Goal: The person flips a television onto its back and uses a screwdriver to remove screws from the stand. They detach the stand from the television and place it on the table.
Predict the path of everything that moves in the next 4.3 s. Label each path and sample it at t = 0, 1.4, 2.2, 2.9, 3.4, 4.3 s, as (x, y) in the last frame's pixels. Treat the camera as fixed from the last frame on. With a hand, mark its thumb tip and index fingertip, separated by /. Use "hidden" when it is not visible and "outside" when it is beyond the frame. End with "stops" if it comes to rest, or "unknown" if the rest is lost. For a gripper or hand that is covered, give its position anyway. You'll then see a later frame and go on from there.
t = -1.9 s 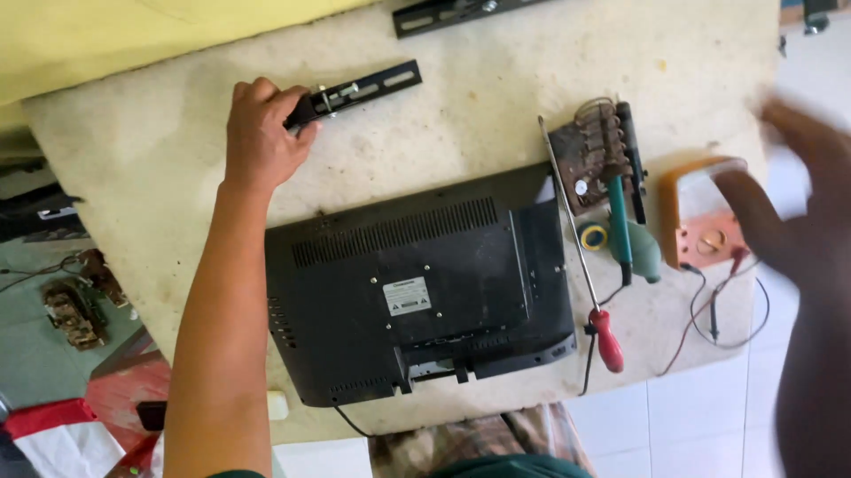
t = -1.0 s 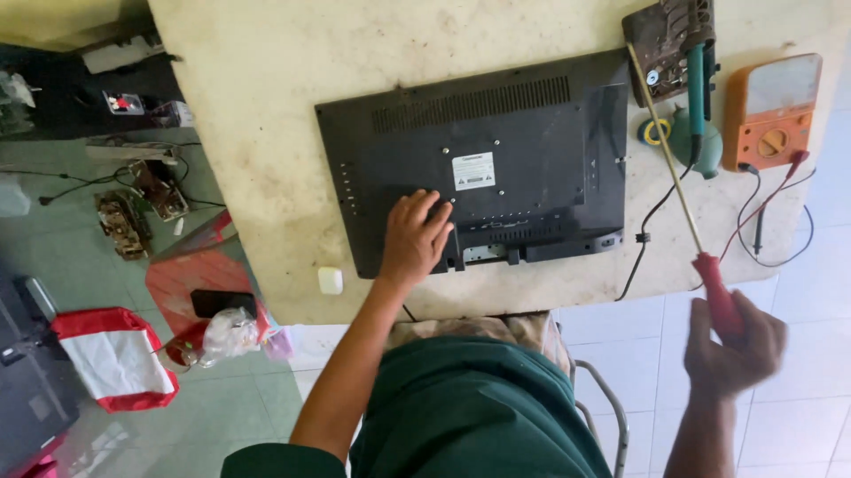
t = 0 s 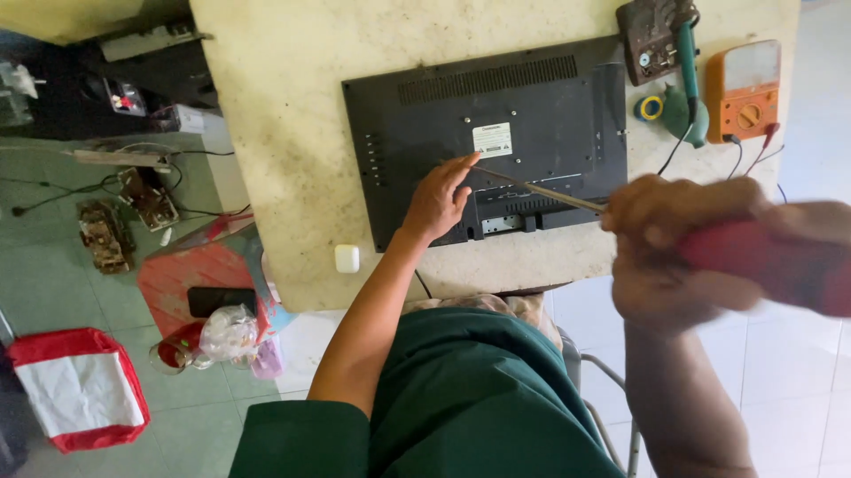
long red-handled screwdriver: (625, 215) (561, 166) (570, 167) (592, 177) (590, 175) (712, 171)
left hand: (467, 187)/(476, 155) (478, 176)/(485, 164) (487, 172)/(487, 173) (482, 177)/(477, 166) (481, 176)/(476, 167) (518, 174)/(521, 157)
right hand: (761, 311)/(772, 226) (531, 171)/(546, 156) (512, 172)/(511, 143) (507, 177)/(518, 149) (511, 175)/(508, 154) (596, 156)/(612, 162)

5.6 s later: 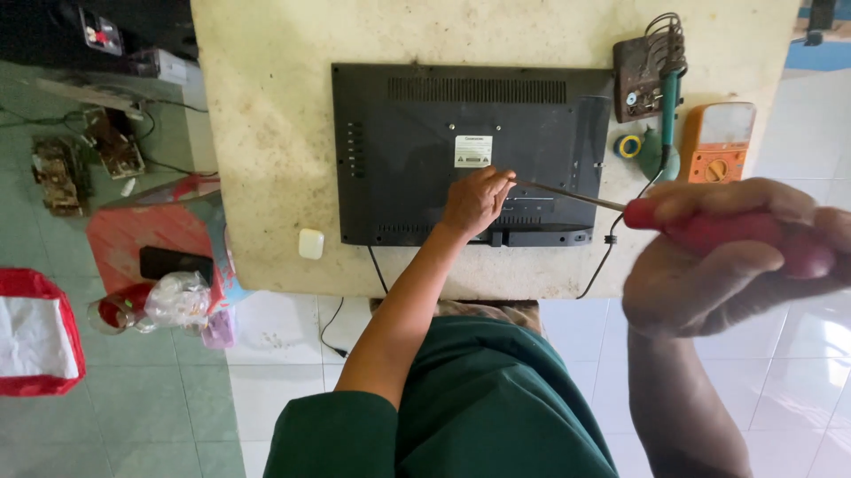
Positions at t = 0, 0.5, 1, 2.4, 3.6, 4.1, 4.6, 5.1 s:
long red-handled screwdriver: (632, 211) (613, 187) (617, 184) (634, 181) (722, 182) (678, 148) (675, 139) (624, 91)
left hand: (512, 182)/(512, 176) (577, 200)/(594, 153) (581, 190)/(576, 188) (497, 184)/(491, 168) (500, 168)/(495, 168) (485, 139)/(495, 126) (501, 141)/(502, 128) (520, 125)/(520, 121)
right hand: (775, 246)/(797, 227) (733, 221)/(711, 162) (658, 242)/(781, 103) (562, 181)/(572, 158) (593, 154)/(605, 159) (573, 122)/(585, 129) (570, 117)/(578, 124) (552, 90)/(561, 70)

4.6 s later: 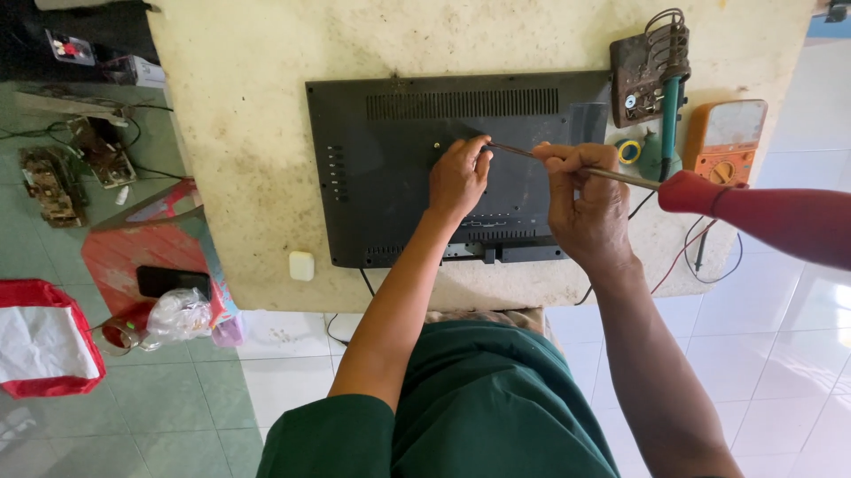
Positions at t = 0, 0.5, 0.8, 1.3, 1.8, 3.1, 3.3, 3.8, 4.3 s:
long red-handled screwdriver: (665, 189) (609, 136) (620, 142) (604, 161) (588, 139) (653, 150) (653, 153) (736, 207) (604, 181)
left hand: (489, 154)/(490, 139) (506, 145)/(506, 139) (514, 148)/(496, 149) (521, 154)/(524, 126) (528, 147)/(506, 139) (491, 153)/(487, 138) (493, 150)/(488, 137) (439, 120)/(448, 122) (420, 146)/(437, 127)
right hand: (553, 159)/(561, 167) (531, 134)/(541, 111) (597, 178)/(722, 109) (557, 156)/(567, 139) (546, 150)/(551, 137) (548, 148)/(563, 128) (549, 150)/(560, 136) (581, 166)/(600, 171) (497, 161)/(507, 165)

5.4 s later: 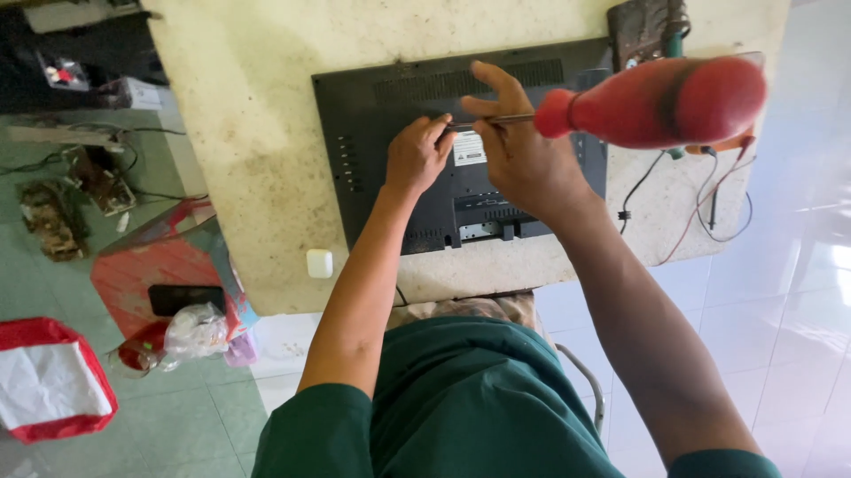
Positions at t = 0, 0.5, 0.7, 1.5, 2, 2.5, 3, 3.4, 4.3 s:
long red-handled screwdriver: (547, 116) (549, 112) (566, 112) outside outside outside (812, 222) (807, 216) outside
left hand: (453, 132)/(449, 116) (453, 132)/(447, 117) (453, 131)/(447, 117) (605, 75)/(613, 71) (620, 54)/(607, 28) (538, 172)/(542, 153) (568, 187)/(563, 168) (570, 174)/(564, 168) (667, 192)/(697, 152)
right hand: (480, 122)/(479, 78) (491, 120)/(489, 106) (492, 125)/(503, 97) (829, 300)/outside (820, 292)/outside (774, 239)/(747, 248) (698, 188)/(716, 198) (692, 186)/(711, 196) outside

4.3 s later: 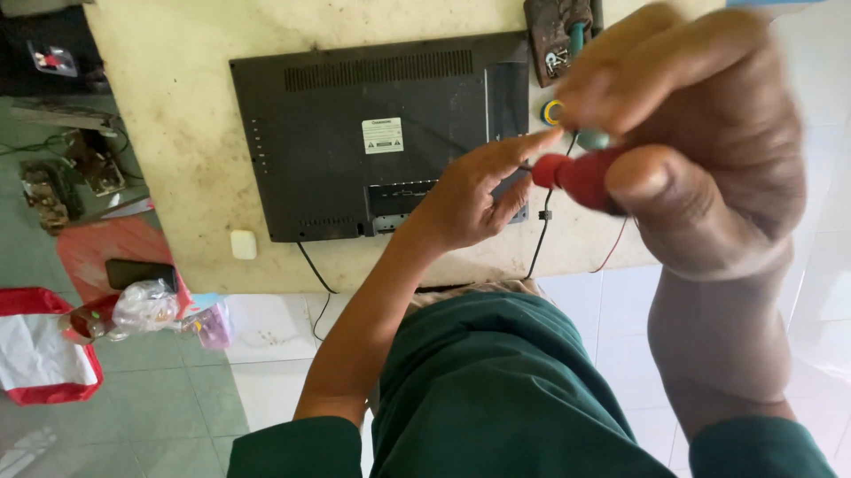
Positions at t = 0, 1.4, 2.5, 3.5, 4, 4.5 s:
long red-handled screwdriver: (552, 171) (573, 167) (580, 158) (691, 76) (657, 37) (638, 40)
left hand: (531, 183)/(548, 141) (555, 176)/(552, 155) (526, 180)/(519, 146) (457, 124)/(469, 121) (484, 99)/(487, 83) (489, 92)/(489, 85)
right hand: (621, 171)/(633, 114) (595, 239)/(656, 137) (520, 170)/(542, 154) (584, 74)/(605, 77) (552, 42)/(571, 44) (538, 45)/(560, 44)

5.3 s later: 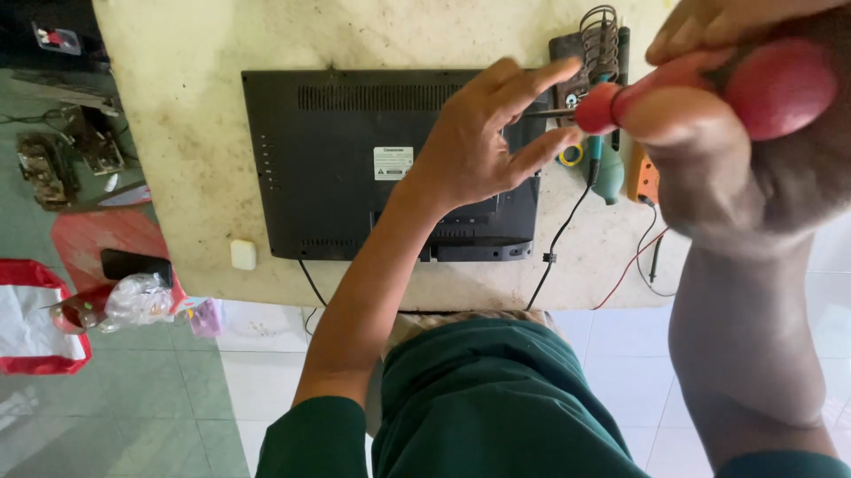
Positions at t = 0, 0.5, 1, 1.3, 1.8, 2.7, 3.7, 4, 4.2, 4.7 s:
long red-handled screwdriver: (594, 110) (591, 122) (594, 128) (604, 131) (603, 131) (629, 84) (751, 95) (794, 89) (808, 81) (745, 70)
left hand: (568, 137)/(566, 66) (568, 125)/(578, 104) (569, 130)/(581, 106) (568, 139)/(583, 118) (566, 136)/(556, 122) (499, 138)/(497, 111) (508, 86)/(521, 85) (560, 97)/(568, 84) (553, 99)/(557, 68) (543, 111)/(547, 75)
right hand: (628, 142)/(665, 97) (658, 148)/(679, 97) (657, 200)/(674, 124) (671, 173)/(701, 101) (609, 196)/(717, 75) (565, 108)/(569, 93) (661, 73)/(680, 82) (690, 60)/(712, 69) (702, 53)/(721, 63) (651, 56)/(672, 63)

